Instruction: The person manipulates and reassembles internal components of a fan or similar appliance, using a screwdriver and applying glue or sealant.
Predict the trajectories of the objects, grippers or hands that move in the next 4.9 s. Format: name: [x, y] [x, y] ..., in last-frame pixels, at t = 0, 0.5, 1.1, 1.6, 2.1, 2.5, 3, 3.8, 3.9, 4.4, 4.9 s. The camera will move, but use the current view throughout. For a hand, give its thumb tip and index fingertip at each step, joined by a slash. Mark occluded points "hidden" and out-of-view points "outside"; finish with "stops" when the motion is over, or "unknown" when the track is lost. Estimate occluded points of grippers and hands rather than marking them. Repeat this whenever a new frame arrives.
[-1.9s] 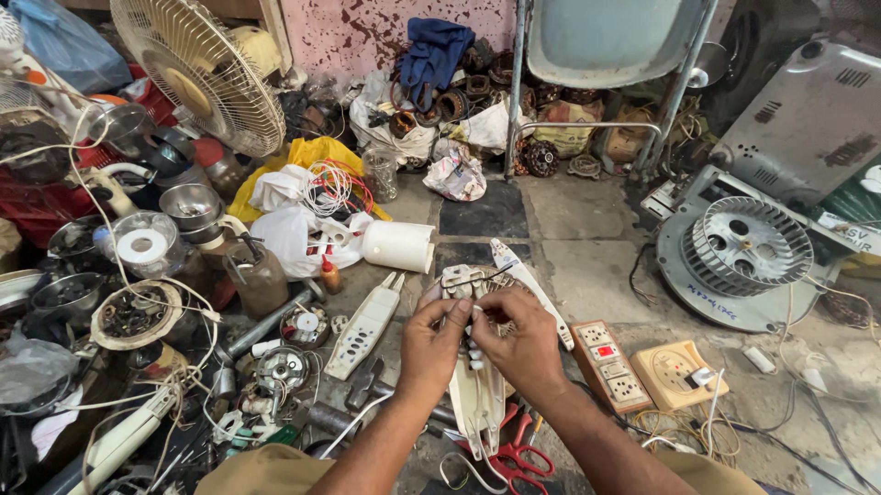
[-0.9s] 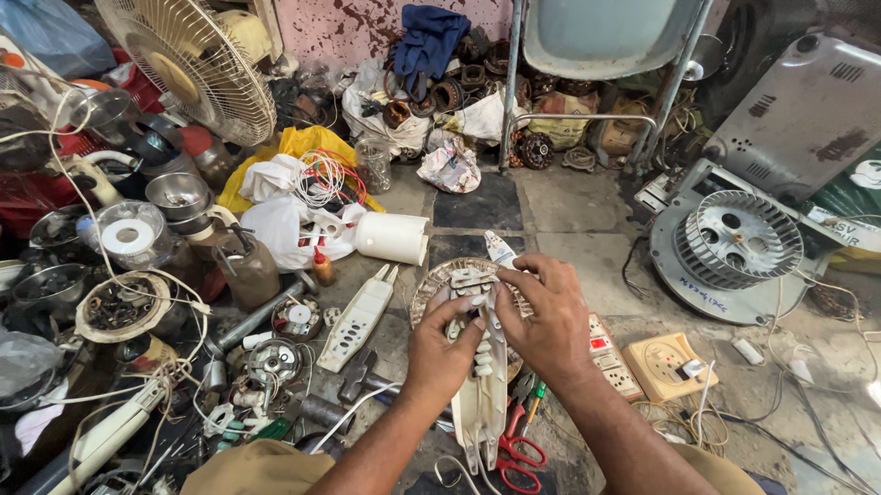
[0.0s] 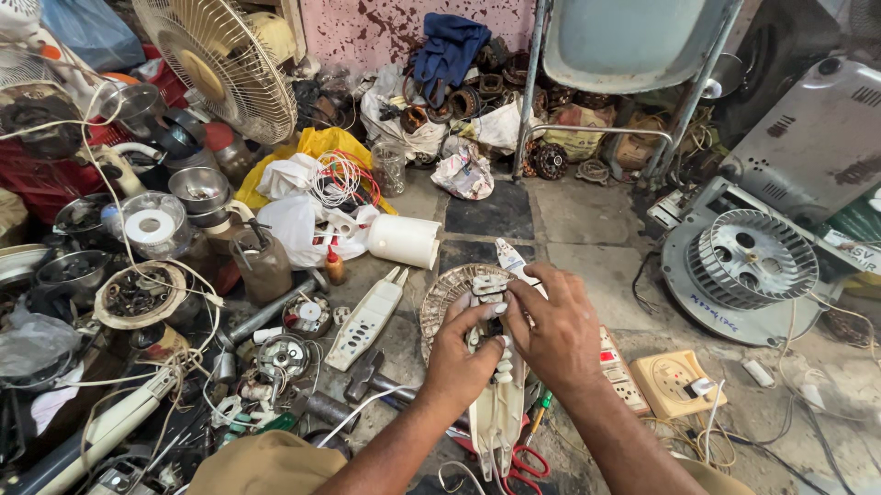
left hand: [500, 341]/[498, 309] [494, 342]/[497, 309] [493, 342]/[499, 311] [488, 340]/[495, 311] [486, 337]/[496, 310] [462, 299]/[460, 284] [434, 283]/[423, 299] [457, 294]/[453, 281] [460, 295]/[455, 284] [461, 320]/[470, 276] [468, 311]/[464, 291]
right hand: [510, 299]/[511, 284] [519, 305]/[515, 285] [523, 312]/[513, 284] [528, 305]/[518, 269] [503, 313]/[504, 278] [505, 307]/[499, 279] [502, 307]/[487, 287] [494, 315]/[481, 289] [494, 315]/[480, 289] [499, 311]/[484, 294] [499, 308]/[484, 295]

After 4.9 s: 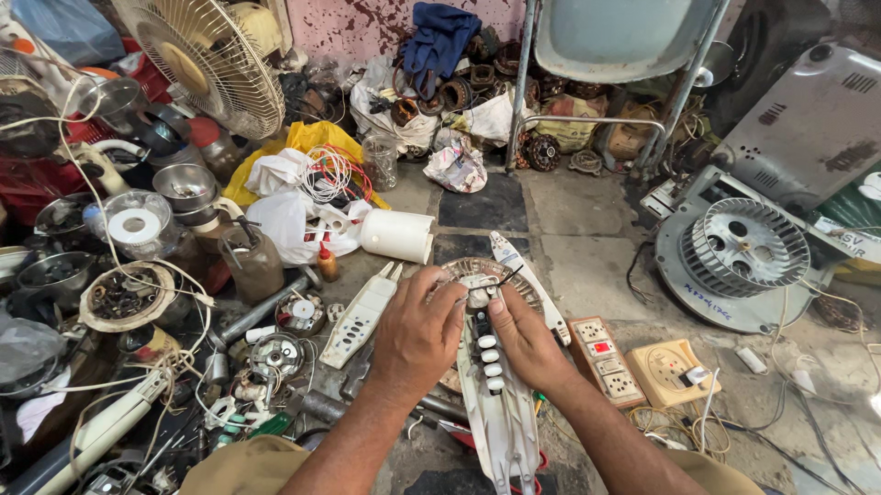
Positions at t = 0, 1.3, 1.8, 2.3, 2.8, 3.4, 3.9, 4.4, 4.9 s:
white plastic fan switch housing with push buttons: [494, 385] [498, 376] [349, 287] [323, 283] [626, 256] [542, 262] [479, 279] [467, 270] outside
left hand: [462, 306]/[457, 286] [490, 325]/[485, 307] [274, 246]/[305, 225] [211, 283]/[241, 233] [606, 231]/[552, 265] outside/[284, 492] outside [210, 384]/[202, 368] [274, 292]/[258, 264]
right hand: [493, 302]/[478, 289] [511, 296]/[492, 277] [689, 235]/[659, 227] [584, 255]/[583, 241] [685, 375]/[662, 377] [563, 334]/[576, 303] [505, 350]/[517, 310] [485, 344]/[511, 299] outside/[70, 449]

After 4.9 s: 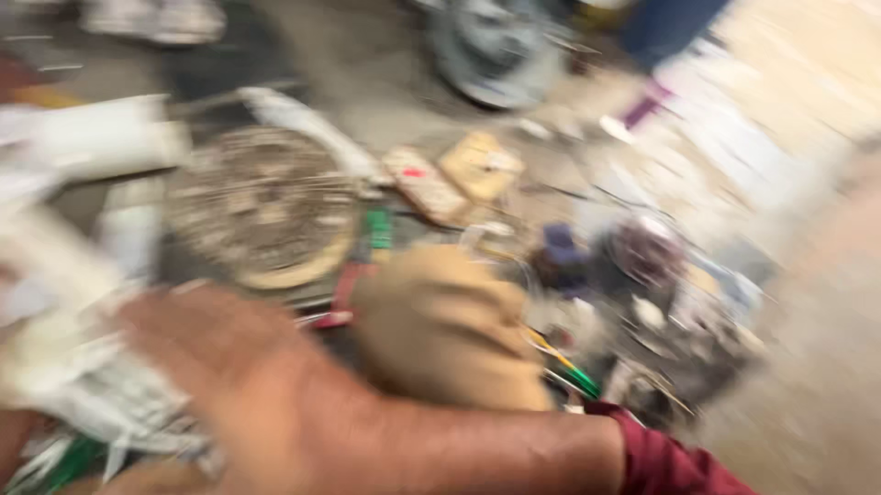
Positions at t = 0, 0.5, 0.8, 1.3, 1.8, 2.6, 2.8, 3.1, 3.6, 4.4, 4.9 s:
white plastic fan switch housing with push buttons: [62, 323] [306, 266] [401, 243] [513, 217] [509, 214] [510, 240] [506, 221] [459, 205] [468, 208] [471, 209] [467, 202]
green-handled screwdriver with bare steel shaft: hidden [615, 292] [615, 292] [729, 225] [862, 147] [609, 201] [611, 188] [779, 184] [809, 158] [749, 170] [757, 178]
left hand: [322, 182]/[302, 152] [359, 194]/[334, 169] [390, 187]/[364, 163] [497, 219]/[488, 186] [492, 227]/[483, 196] [552, 260]/[474, 161] [539, 253]/[476, 149] [486, 250]/[480, 136] [488, 241]/[490, 131] stops
right hand: [179, 464]/[134, 325] [591, 181]/[589, 183] [535, 259]/[550, 247] [743, 384]/[739, 369] [713, 133]/[684, 157] [557, 179]/[534, 183] [562, 181]/[547, 177] [734, 156]/[687, 191] [637, 186]/[647, 161] [616, 192]/[622, 175] [615, 199]/[627, 173]

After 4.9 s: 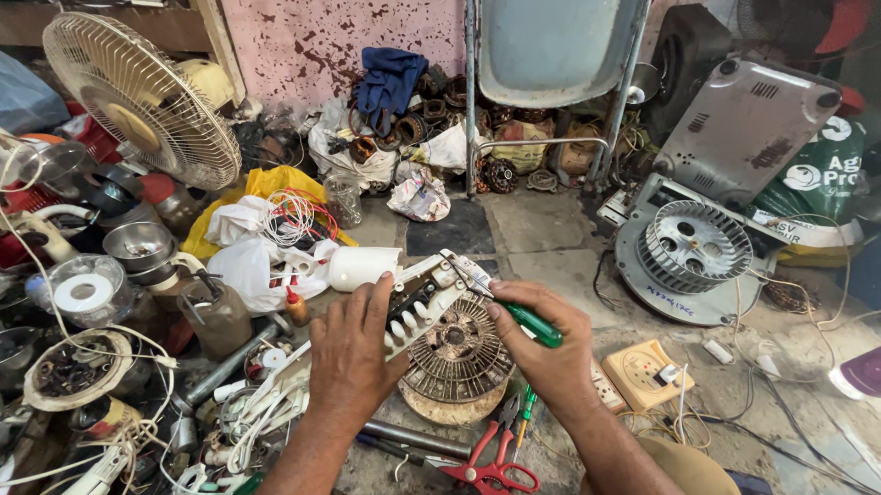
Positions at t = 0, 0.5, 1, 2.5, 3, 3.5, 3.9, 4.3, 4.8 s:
right hand: [493, 313]/[496, 291] [507, 313]/[509, 295] [486, 316]/[493, 305] [484, 312]/[489, 298] [488, 313]/[490, 300] [485, 312]/[490, 298] [491, 307]/[495, 295] [485, 311]/[491, 303] [505, 297]/[510, 293]

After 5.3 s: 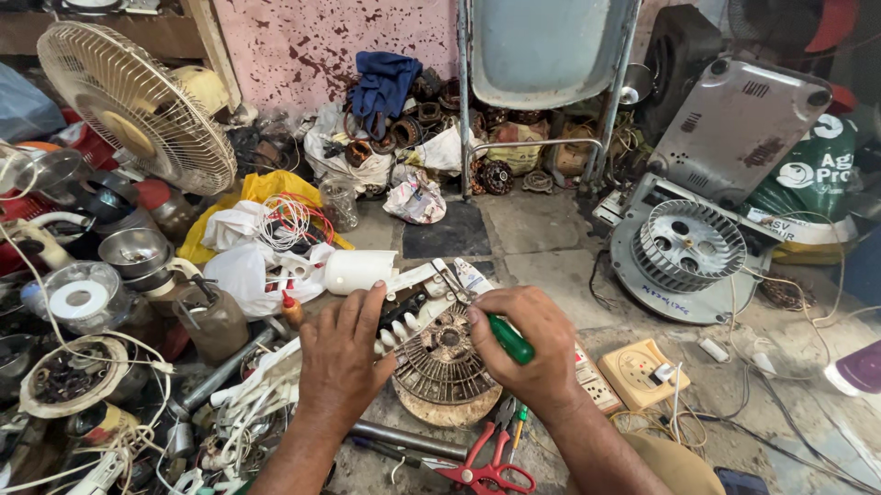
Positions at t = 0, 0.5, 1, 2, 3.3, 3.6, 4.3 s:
white plastic fan switch housing with push buttons: [377, 338] [382, 346] [380, 340] [378, 341] [440, 379] [441, 377] [424, 359]
green-handled screwdriver with bare steel shaft: [490, 320] [529, 281] [512, 288] [508, 293] [468, 321] [466, 324] [483, 351]
left hand: [391, 360]/[376, 284] [401, 375]/[374, 276] [402, 372]/[369, 275] [401, 372]/[368, 275] [431, 338]/[398, 297] [436, 345]/[413, 307] [433, 340]/[387, 303]
right hand: [476, 313]/[483, 310] [527, 274]/[530, 270] [505, 285]/[506, 275] [501, 286]/[500, 280] [443, 315]/[434, 305] [439, 319]/[435, 306] [469, 336]/[474, 314]

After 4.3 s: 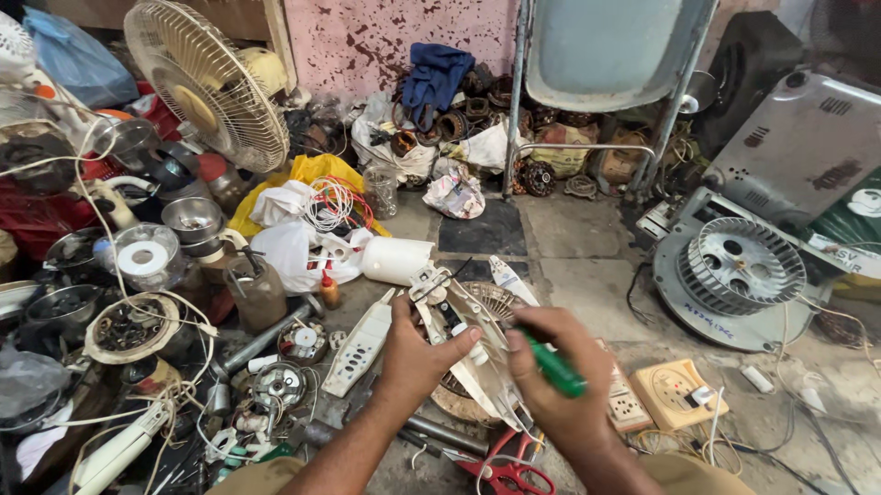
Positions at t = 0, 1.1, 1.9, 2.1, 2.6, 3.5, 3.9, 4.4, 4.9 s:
white plastic fan switch housing with push buttons: [463, 351] [451, 355] [451, 352] [453, 354] [453, 356] [448, 358] [449, 357] [435, 356] [441, 356]
green-handled screwdriver with bare steel shaft: [530, 349] [469, 351] [475, 345] [487, 340] [481, 338] [473, 342] [478, 344] [447, 363] [466, 358]
left hand: [474, 332]/[430, 290] [452, 330]/[414, 294] [460, 335]/[414, 298] [470, 333]/[418, 298] [467, 333]/[413, 295] [466, 341]/[409, 298] [464, 334]/[412, 294] [435, 329]/[408, 292] [446, 335]/[410, 299]
right hand: [517, 333]/[523, 312] [450, 344]/[454, 329] [457, 342]/[466, 330] [469, 332]/[482, 322] [465, 332]/[471, 326] [457, 332]/[465, 336] [463, 332]/[472, 332] [428, 360]/[443, 349] [445, 348]/[457, 339]

